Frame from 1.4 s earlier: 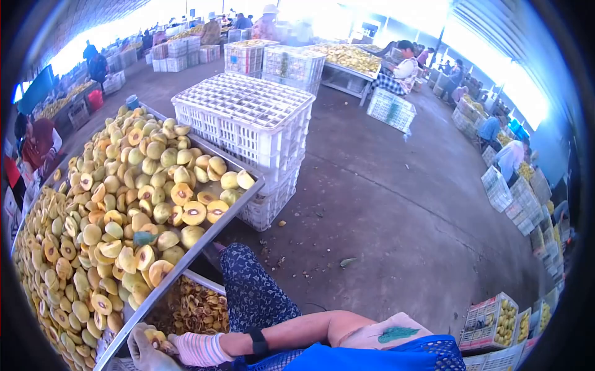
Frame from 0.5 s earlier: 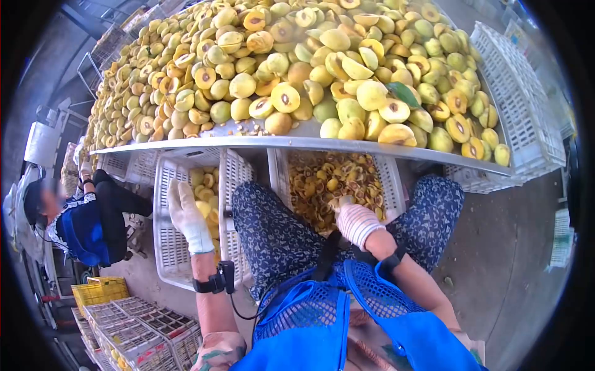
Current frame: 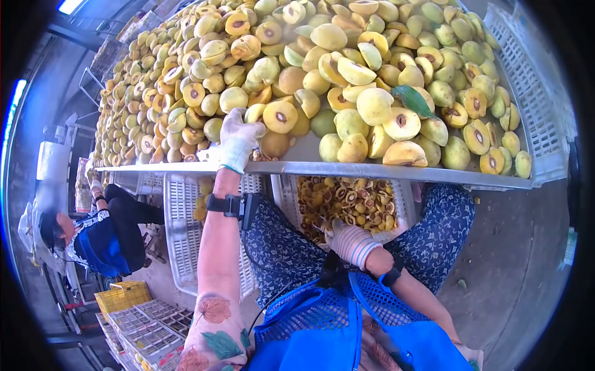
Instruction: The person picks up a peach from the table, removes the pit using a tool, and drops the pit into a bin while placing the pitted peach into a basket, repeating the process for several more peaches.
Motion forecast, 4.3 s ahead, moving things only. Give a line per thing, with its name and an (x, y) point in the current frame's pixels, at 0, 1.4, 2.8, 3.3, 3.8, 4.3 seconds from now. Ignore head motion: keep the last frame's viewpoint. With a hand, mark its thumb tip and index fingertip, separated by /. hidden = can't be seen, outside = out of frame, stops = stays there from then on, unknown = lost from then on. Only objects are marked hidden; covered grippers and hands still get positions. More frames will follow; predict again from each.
metal pitting tool: (324, 231) (285, 257) (334, 224) (329, 230) (290, 231) (292, 245)
yellow peach half: (255, 114) (266, 277) (215, 238) hidden hidden hidden
yellow peach half: (280, 117) (280, 117) (280, 117) (285, 120) (241, 226) (244, 247)
reddish-brown peach pit: hidden (268, 277) (329, 214) hidden hidden hidden
reddish-brown peach pit: (281, 117) (281, 117) (281, 117) (282, 121) (247, 216) (252, 234)
left hand: (262, 124)/(253, 113) (222, 260)/(253, 225) (186, 224)/(201, 210) (289, 136)/(274, 125) (211, 209)/(239, 185) (214, 228)/(242, 211)
right hand: (327, 235)/(337, 230) (292, 275)/(297, 257) (341, 241)/(348, 234) (343, 236)/(345, 233) (291, 249)/(292, 238) (295, 257)/(308, 253)

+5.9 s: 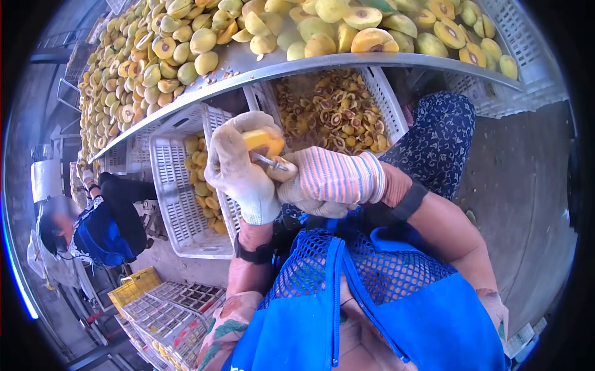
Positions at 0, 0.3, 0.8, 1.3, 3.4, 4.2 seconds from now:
metal pitting tool: (278, 166) (297, 144) (317, 161) (312, 149) (296, 173) (321, 142)
yellow peach half: (261, 143) (238, 128) hidden hidden hidden hidden
yellow peach half: (256, 24) (256, 24) (256, 24) (247, 36) (287, 153) hidden
reddish-brown peach pit: (261, 151) (283, 129) hidden hidden hidden hidden
left hand: (212, 128)/(251, 119) (196, 121)/(237, 104) (236, 65)/(217, 60) (246, 28)/(244, 23) (263, 147)/(277, 130) (272, 43)/(247, 44)
right hand: (279, 183)/(291, 195) (302, 183)/(309, 180) (328, 161)/(332, 162) (317, 153)/(326, 150) (283, 182)/(287, 204) (332, 144)/(338, 141)

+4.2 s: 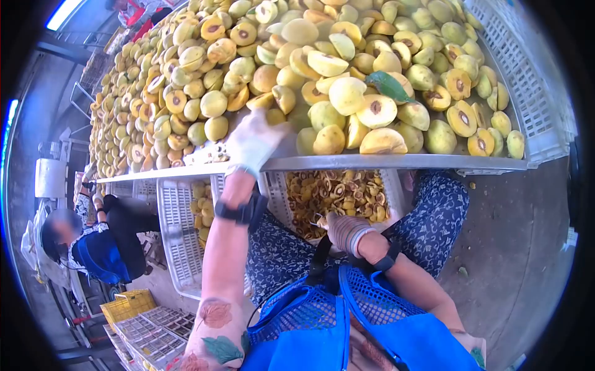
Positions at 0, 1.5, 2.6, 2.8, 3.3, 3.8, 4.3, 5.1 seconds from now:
metal pitting tool: (321, 223) (263, 235) (318, 214) (314, 226) (315, 227) (271, 235) (260, 239) (299, 253)
yellow peach half: (274, 118) (249, 224) (214, 228) hidden hidden hidden hidden hidden
yellow peach half: (260, 100) (260, 100) (260, 100) (260, 100) (258, 111) (227, 216) (237, 235) (210, 232)
reddish-brown peach pit: hidden hidden hidden hidden (259, 111) (225, 219) (238, 239) (277, 227)
left hand: (281, 128)/(257, 124) (202, 224)/(230, 219) (186, 223)/(198, 215) (192, 192)/(190, 186) (258, 114)/(261, 108) (194, 217)/(218, 190) (204, 224)/(228, 208) (253, 229)/(264, 227)
right hand: (331, 227)/(337, 221) (274, 254)/(282, 247) (319, 228)/(319, 221) (322, 234)/(324, 228) (322, 233)/(324, 228) (270, 252)/(280, 237) (268, 253)/(277, 238) (295, 272)/(286, 264)

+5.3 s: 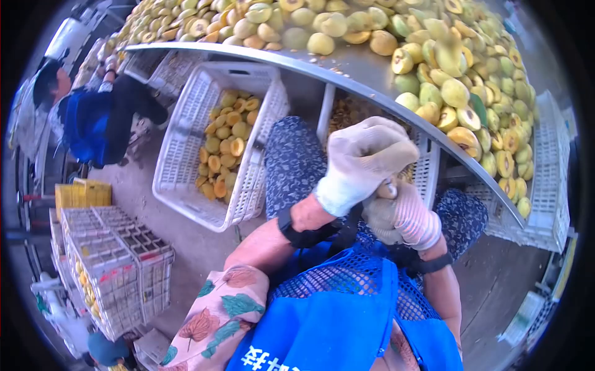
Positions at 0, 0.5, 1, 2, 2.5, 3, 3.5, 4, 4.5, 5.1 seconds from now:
metal pitting tool: (387, 189) (380, 170) (374, 178) (397, 125) (411, 144) (399, 155) (369, 147) (383, 157) (383, 161) (369, 166)
yellow peach half: (289, 120) (263, 116) hidden hidden hidden hidden hidden hidden hidden hidden
orange-yellow peach half: (383, 43) (383, 43) (379, 57) (359, 114) (383, 136) (364, 135) (351, 136) (366, 137) (382, 141) (384, 140)
reddish-brown peach pit: hidden hidden hidden (370, 114) (376, 125) (381, 134) (366, 134) (389, 143) (400, 152) (417, 159)
left hand: (401, 149)/(401, 150) (256, 90)/(259, 88) (393, 51)/(400, 37) (338, 106)/(360, 86) (409, 161)/(387, 91) (352, 102)/(386, 104) (342, 104)/(370, 107) (370, 97)/(386, 111) (400, 115)/(400, 115) (418, 131)/(406, 113)
right hand: (364, 207)/(364, 197) (377, 181)/(375, 176) (379, 186)/(380, 185) (372, 144)/(378, 141) (401, 151)/(391, 163) (395, 173)/(403, 167) (376, 167)/(382, 159) (374, 176)/(380, 168) (379, 186)/(383, 181) (366, 195)/(371, 180)

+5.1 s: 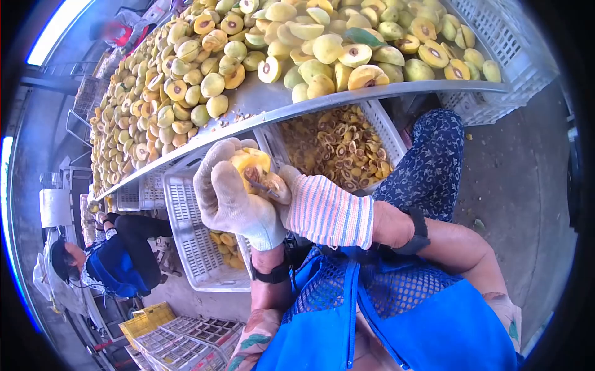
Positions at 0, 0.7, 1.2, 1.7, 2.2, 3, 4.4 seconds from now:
metal pitting tool: (271, 186) (263, 188) (306, 207) (297, 194) (306, 169) (325, 179) (349, 144)
orange-yellow peach half: (250, 168) (246, 167) (274, 192) (269, 174) (246, 153) hidden hidden
pale yellow peach half: (212, 85) (212, 85) (212, 85) (212, 85) (212, 85) (215, 93) (275, 165)
reddish-brown peach pit: (252, 174) (248, 176) (268, 166) (283, 159) (295, 154) hidden hidden
left hand: (215, 168)/(223, 151) (196, 169)/(215, 141) (280, 187)/(286, 170) (258, 178)/(278, 157) (199, 145)/(234, 128) (216, 86)/(209, 86) (239, 160)/(263, 141)
right hand: (285, 209)/(283, 194) (280, 212)/(280, 196) (303, 241)/(296, 234) (307, 232)/(294, 227) (296, 188)/(299, 195) (331, 180)/(337, 178) (343, 161)/(351, 151)

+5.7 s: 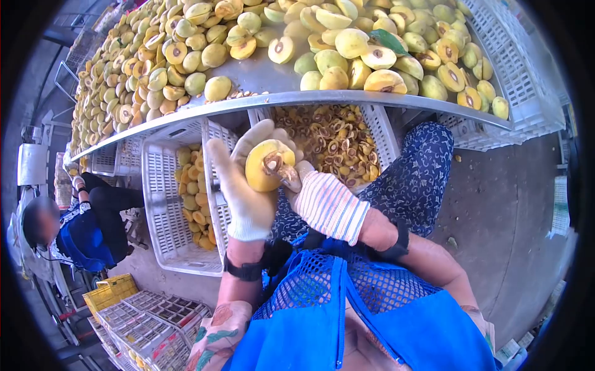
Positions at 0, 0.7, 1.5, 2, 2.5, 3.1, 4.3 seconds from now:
metal pitting tool: (288, 175) (310, 190) (314, 188) (337, 174) (313, 177) (305, 174) (281, 148)
pale yellow peach half: (269, 165) (266, 167) (312, 151) (354, 137) (320, 151) (291, 145) hidden
pale yellow peach half: (218, 88) (218, 88) (218, 88) (218, 88) (218, 88) (218, 88) (243, 137)
reddish-brown peach pit: (272, 163) hidden hidden hidden (307, 160) (280, 161) hidden
left hand: (217, 137)/(269, 127) (278, 154)/(276, 147) (305, 150)/(299, 137) (348, 124)/(347, 117) (299, 121)/(311, 124) (229, 117)/(274, 113) (209, 139)/(243, 112)
right hand: (294, 195)/(295, 187) (302, 223)/(299, 207) (311, 216)/(298, 212) (327, 204)/(320, 195) (316, 206)/(313, 196) (307, 205)/(309, 203) (279, 180)/(271, 171)

